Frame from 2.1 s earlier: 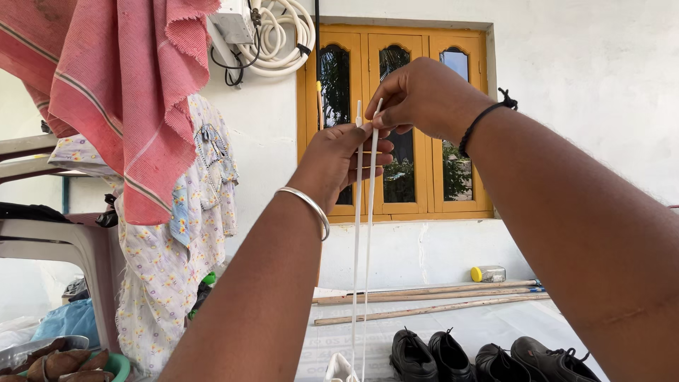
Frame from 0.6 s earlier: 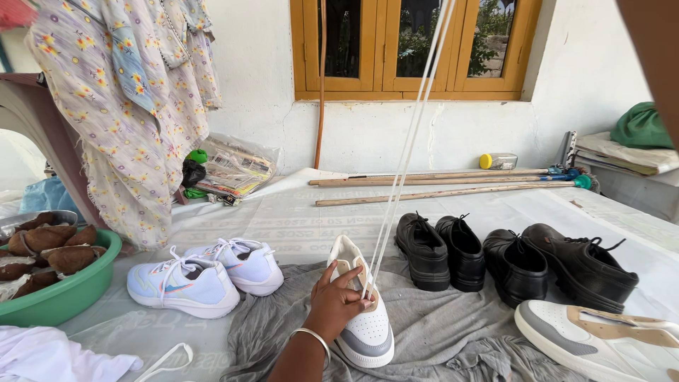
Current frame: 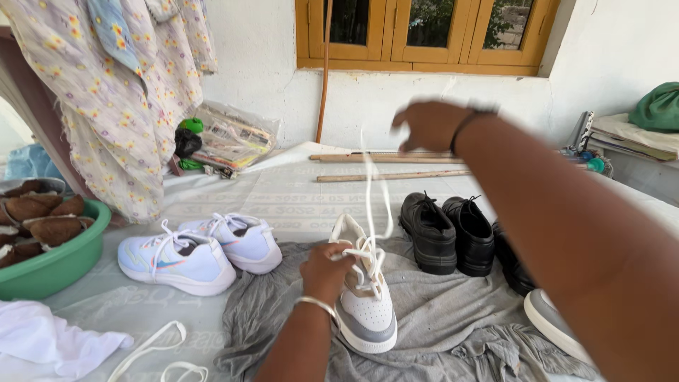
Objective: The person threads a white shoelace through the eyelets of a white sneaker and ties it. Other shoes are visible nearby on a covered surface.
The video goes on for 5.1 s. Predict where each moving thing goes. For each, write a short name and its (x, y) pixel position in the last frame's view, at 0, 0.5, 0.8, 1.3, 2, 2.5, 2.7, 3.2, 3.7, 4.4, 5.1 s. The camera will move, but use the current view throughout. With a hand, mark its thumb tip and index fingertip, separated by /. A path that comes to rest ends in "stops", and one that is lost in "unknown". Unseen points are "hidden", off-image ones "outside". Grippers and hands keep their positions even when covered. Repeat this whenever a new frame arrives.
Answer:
white shoelace: (371, 228) (377, 255) (377, 254) (371, 258) stops
left hand: (356, 257)/(346, 247) (364, 259)/(362, 255) (371, 288)/(368, 283) (370, 283)/(366, 281) (375, 288)/(367, 281) (376, 286)/(370, 281) (382, 288)/(375, 282) (376, 284)/(374, 279) (377, 287)/(375, 282) (372, 289)/(371, 284) (361, 285)/(364, 282)
right hand: (392, 149)/(393, 137) (409, 266)/(400, 240) (396, 287)/(393, 281) (380, 289)/(380, 283) (383, 276)/(384, 276) (385, 278)/(386, 278) (386, 277)/(386, 278) (382, 282)/(383, 276) stops

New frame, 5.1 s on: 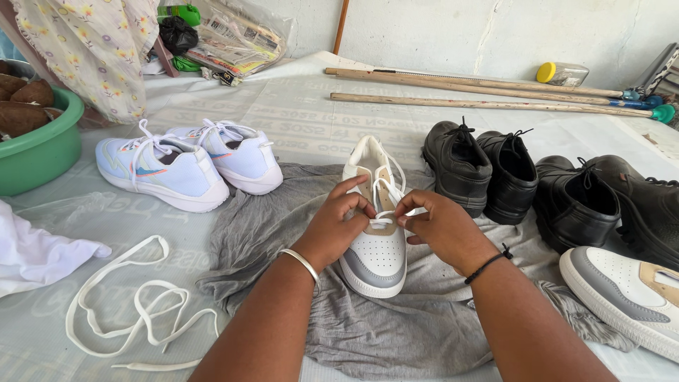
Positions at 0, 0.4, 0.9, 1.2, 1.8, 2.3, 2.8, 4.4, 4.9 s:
white shoelace: (385, 195) (384, 195) (386, 193) (390, 200) (396, 188) (382, 189) (383, 182) (457, 210) (461, 230)
left hand: (367, 223)/(371, 219) (375, 220)/(375, 219) (372, 213)/(375, 197) (378, 207)/(373, 191) (393, 189)/(389, 176) (389, 227)/(384, 218) (386, 225)/(383, 217) (386, 208)/(390, 214) (379, 227)/(377, 206)
right hand: (397, 223)/(396, 219) (392, 221)/(388, 217) (400, 213)/(399, 207) (406, 204)/(406, 195) (385, 207)/(381, 207) (384, 176)/(387, 184) (388, 172)/(386, 172) (459, 141)/(432, 148) outside

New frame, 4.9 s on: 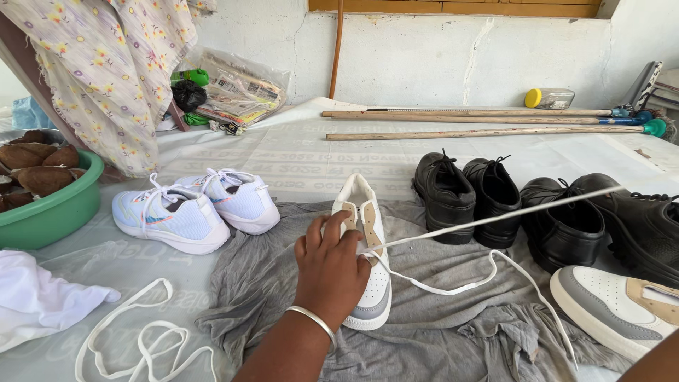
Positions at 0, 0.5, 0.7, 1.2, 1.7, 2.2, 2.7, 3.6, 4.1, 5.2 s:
white shoelace: (435, 260) (473, 274) (437, 281) (413, 272) (410, 280) (410, 280) (400, 275) (395, 268) (382, 239) (385, 261)
left hand: (363, 261)/(361, 242) (353, 241)/(363, 243) (363, 251)/(365, 248) (366, 250)/(367, 242) (369, 255)/(369, 250) (369, 253)/(369, 249) (370, 253)/(368, 247) (368, 252)/(370, 247) (369, 251)/(370, 244) (364, 253)/(362, 252)
right hand: (676, 173)/(656, 161) outside (447, 187)/(448, 184) (395, 237)/(387, 230) (388, 245)/(393, 244) (394, 236)/(390, 225) (385, 242)/(380, 233) (382, 246)/(388, 231) (377, 246)/(385, 231) (360, 282)/(401, 223)

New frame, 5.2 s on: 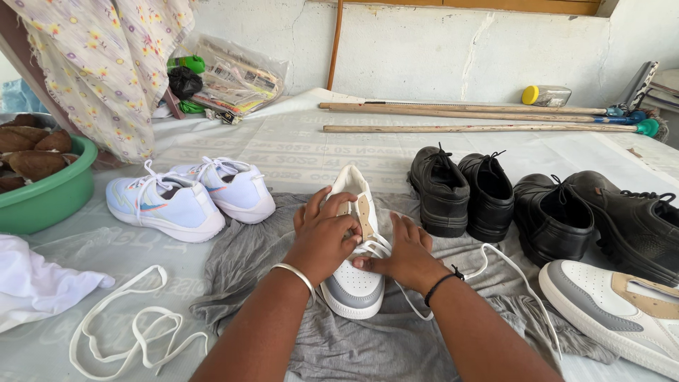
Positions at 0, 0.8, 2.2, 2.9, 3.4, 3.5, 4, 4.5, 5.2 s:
white shoelace: (378, 248) (381, 256) (393, 268) (376, 242) (377, 247) (375, 244) (345, 228) (373, 235) (360, 232)
left hand: (357, 240)/(355, 239) (360, 247)/(360, 238) (334, 221)/(334, 211) (352, 242)/(355, 232) (359, 241)/(358, 237) (359, 244)/(357, 240) (265, 189)/(261, 186) (352, 236)/(355, 228) (309, 199)/(307, 197)
right hand: (352, 269)/(395, 213) (372, 238)/(375, 235) (412, 211)/(412, 208) (354, 299)/(364, 295) (351, 299)/(366, 298) (346, 299)/(367, 297) (358, 300)/(375, 293) (402, 221)/(390, 217) (382, 233)/(371, 227)

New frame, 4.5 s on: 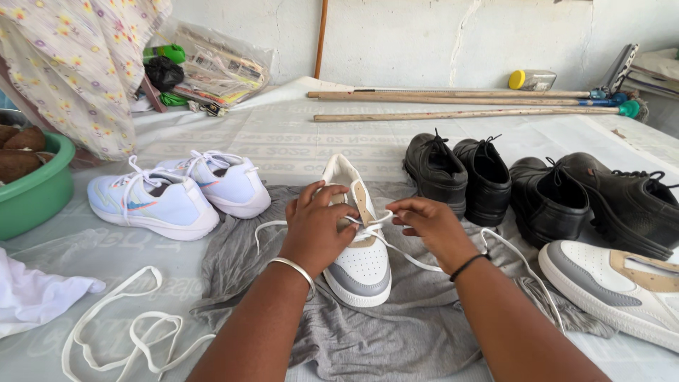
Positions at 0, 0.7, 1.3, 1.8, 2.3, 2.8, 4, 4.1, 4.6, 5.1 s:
white shoelace: (371, 228) (358, 225) (365, 229) (357, 226) (365, 228) (371, 232) (361, 231) (360, 233) (369, 228) (361, 229)
left hand: (352, 230)/(355, 222) (304, 193)/(302, 192) (351, 227)/(349, 221) (322, 199)/(319, 196) (354, 232)/(359, 215) (358, 231)/(356, 227) (353, 230)/(351, 213) (353, 231)/(352, 217) (361, 226)/(359, 219) (355, 212)/(352, 210)
right hand: (401, 213)/(389, 209) (382, 226)/(369, 220) (384, 235)/(360, 207) (383, 236)/(360, 208) (383, 221)/(365, 204) (380, 219)/(364, 205) (392, 227)/(353, 204) (391, 227)/(353, 206) (381, 221)/(373, 209) (378, 221)/(366, 207)

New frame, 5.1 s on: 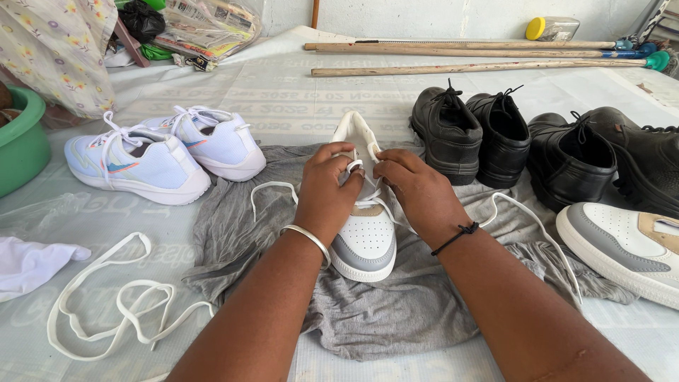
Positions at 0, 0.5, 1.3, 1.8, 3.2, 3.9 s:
white shoelace: (368, 193) (365, 194) (364, 194) (364, 191) (383, 173) (378, 172)
left hand: (361, 175)/(359, 173) (357, 170)/(357, 163) (359, 171)/(353, 169) (356, 171)/(349, 165) (368, 35)/(361, 40) (362, 193)/(376, 181)
right hand: (388, 185)/(375, 169) (390, 188)/(373, 170) (386, 185)/(372, 171) (385, 186)/(372, 173) (394, 180)/(391, 174) (388, 170)/(380, 168)

